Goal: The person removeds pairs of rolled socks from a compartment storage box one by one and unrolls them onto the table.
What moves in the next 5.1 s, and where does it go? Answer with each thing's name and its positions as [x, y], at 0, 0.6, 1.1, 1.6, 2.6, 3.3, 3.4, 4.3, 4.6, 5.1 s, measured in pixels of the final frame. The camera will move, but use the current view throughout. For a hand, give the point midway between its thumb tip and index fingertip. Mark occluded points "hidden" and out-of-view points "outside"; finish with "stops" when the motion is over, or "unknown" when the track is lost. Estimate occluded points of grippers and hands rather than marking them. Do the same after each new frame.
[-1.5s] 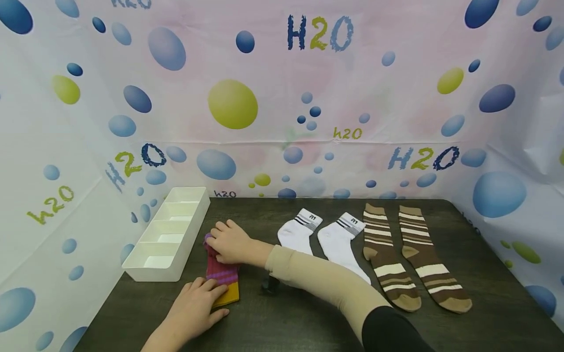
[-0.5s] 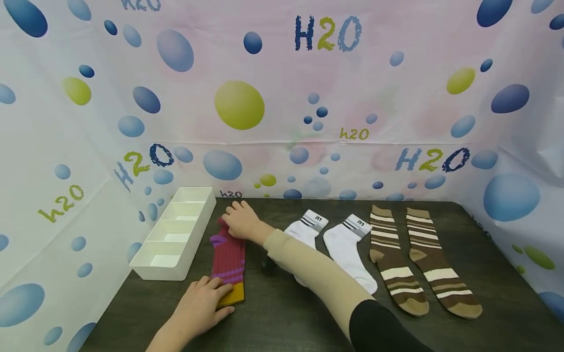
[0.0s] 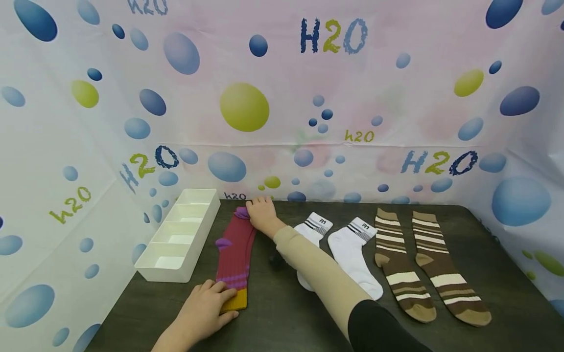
magenta sock with yellow cuff: [235, 254] [236, 254] [235, 254] [235, 247] [238, 236] [245, 239] [245, 241] [250, 248] [254, 251] [261, 254]
magenta sock with yellow cuff: [241, 257] [242, 256] [242, 257] [240, 251] [241, 242] [243, 247] [243, 248] [245, 254] [249, 258] [257, 260]
left hand: [236, 306] [236, 308] [236, 307] [225, 298] [211, 261] [215, 229] [216, 228] [243, 217] [252, 218] [267, 220]
right hand: [249, 210] [249, 207] [242, 222] [254, 219] [265, 228] [263, 261] [263, 267] [258, 307] [252, 316] [245, 325]

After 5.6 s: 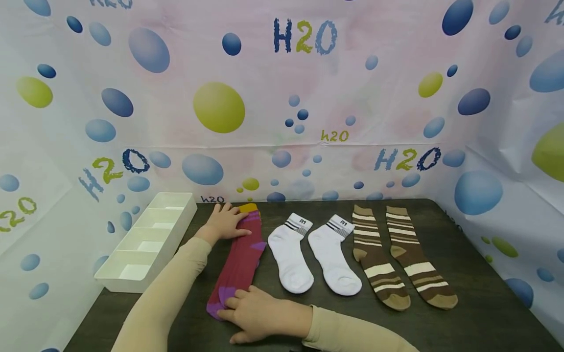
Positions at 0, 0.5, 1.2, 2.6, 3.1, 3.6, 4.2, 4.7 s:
magenta sock with yellow cuff: [241, 258] [244, 256] [245, 256] [248, 255] [248, 254] [248, 254] [247, 252] [239, 243]
magenta sock with yellow cuff: [236, 264] [239, 260] [240, 260] [246, 259] stops
left hand: [248, 223] [243, 216] [241, 215] [246, 213] [246, 210] [250, 211] [248, 206] [240, 198]
right hand: [223, 333] [227, 329] [236, 327] [245, 324] [245, 325] [244, 323] [240, 314] [228, 311]

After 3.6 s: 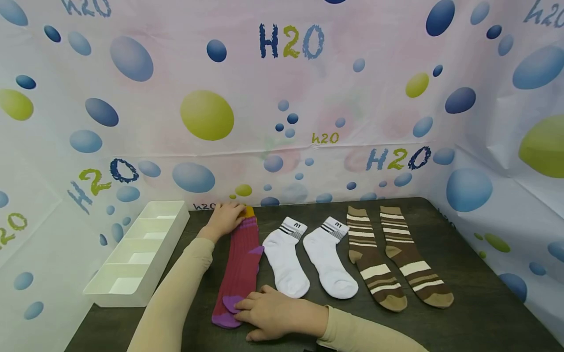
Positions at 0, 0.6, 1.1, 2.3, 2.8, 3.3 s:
magenta sock with yellow cuff: [242, 260] [242, 258] [233, 250] [205, 264] stops
left hand: [243, 216] [241, 211] [232, 204] [203, 223] stops
right hand: [239, 332] [235, 324] [222, 321] [187, 340] [180, 350] [186, 346]

